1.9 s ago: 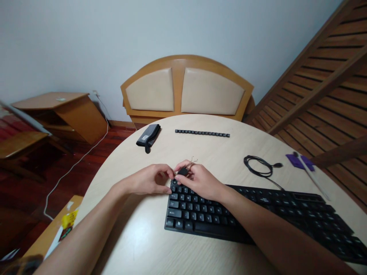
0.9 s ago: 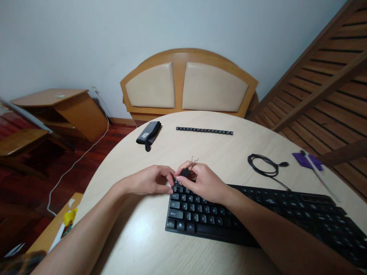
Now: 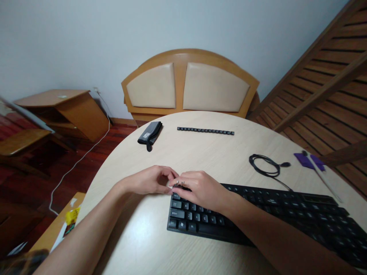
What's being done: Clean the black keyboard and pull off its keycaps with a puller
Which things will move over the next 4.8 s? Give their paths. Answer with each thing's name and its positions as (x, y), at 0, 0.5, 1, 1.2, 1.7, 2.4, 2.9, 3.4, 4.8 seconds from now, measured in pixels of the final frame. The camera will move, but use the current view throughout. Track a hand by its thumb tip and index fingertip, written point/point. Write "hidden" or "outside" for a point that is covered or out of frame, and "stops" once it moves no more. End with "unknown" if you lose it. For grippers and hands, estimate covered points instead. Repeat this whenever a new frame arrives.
black keycap puller with wire loops: (182, 186) (178, 176) (184, 168) (187, 163) (190, 159) (191, 159) (189, 160) stops
black keycap: hidden hidden (178, 182) (179, 179) (182, 175) (177, 152) (176, 132) stops
left hand: (174, 193)/(174, 189) (175, 193)/(175, 189) (178, 189)/(175, 186) (178, 184)/(178, 180) (180, 178)/(183, 174) (175, 154)/(175, 152) (174, 135)/(174, 133) (172, 133)/(172, 128) (173, 133)/(173, 130)
right hand: (173, 191)/(168, 189) (174, 183)/(177, 188) (178, 176)/(175, 180) (180, 171)/(177, 175) (183, 165)/(182, 164) (184, 164)/(185, 162) (183, 166)/(183, 165) stops

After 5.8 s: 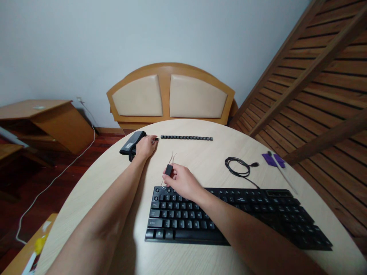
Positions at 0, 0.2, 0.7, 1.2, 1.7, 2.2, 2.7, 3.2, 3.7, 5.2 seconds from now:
black keycap puller with wire loops: (169, 170) (169, 170) (169, 169) (168, 170) (165, 173) (164, 179) (161, 187) (163, 182) (165, 179) (169, 169)
left hand: (156, 141)/(156, 138) (156, 141)/(157, 138) (156, 141)/(157, 138) (154, 146)/(155, 139) (151, 177)/(156, 179) (156, 188)/(160, 189) (157, 191)/(160, 193) (157, 192)/(160, 194) (162, 200)/(161, 195) (161, 191)/(163, 187)
right hand: (162, 177)/(163, 175) (162, 177)/(163, 175) (162, 177)/(163, 175) (162, 177)/(163, 176) (158, 177)/(160, 182) (156, 184)/(160, 189) (156, 191)/(158, 194) (158, 187)/(161, 188) (159, 184)/(165, 191) (162, 173)/(163, 181)

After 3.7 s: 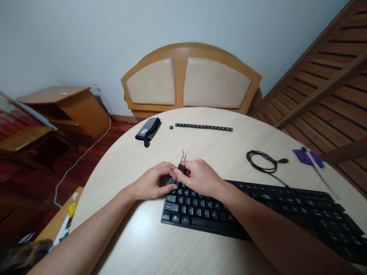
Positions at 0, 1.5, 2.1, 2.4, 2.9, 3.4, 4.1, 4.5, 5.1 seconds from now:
black keycap puller with wire loops: (182, 167) (186, 158) (187, 156) (187, 156) (187, 156) (187, 156) (185, 158) stops
black keycap: hidden (178, 175) (178, 174) (178, 175) (178, 175) (173, 164) (179, 132) (176, 126) (175, 128)
left hand: (178, 188)/(177, 183) (178, 179)/(179, 175) (177, 179)/(177, 170) (177, 178)/(180, 174) (176, 178)/(180, 173) (171, 167)/(173, 164) (178, 134)/(178, 132) (176, 129)/(177, 127) (175, 129)/(175, 127)
right hand: (176, 172)/(181, 179) (178, 161)/(179, 169) (178, 160)/(179, 167) (178, 160)/(179, 167) (177, 160)/(179, 166) (179, 160)/(179, 167) (177, 161)/(178, 168) (177, 162)/(178, 170) (178, 162)/(179, 171)

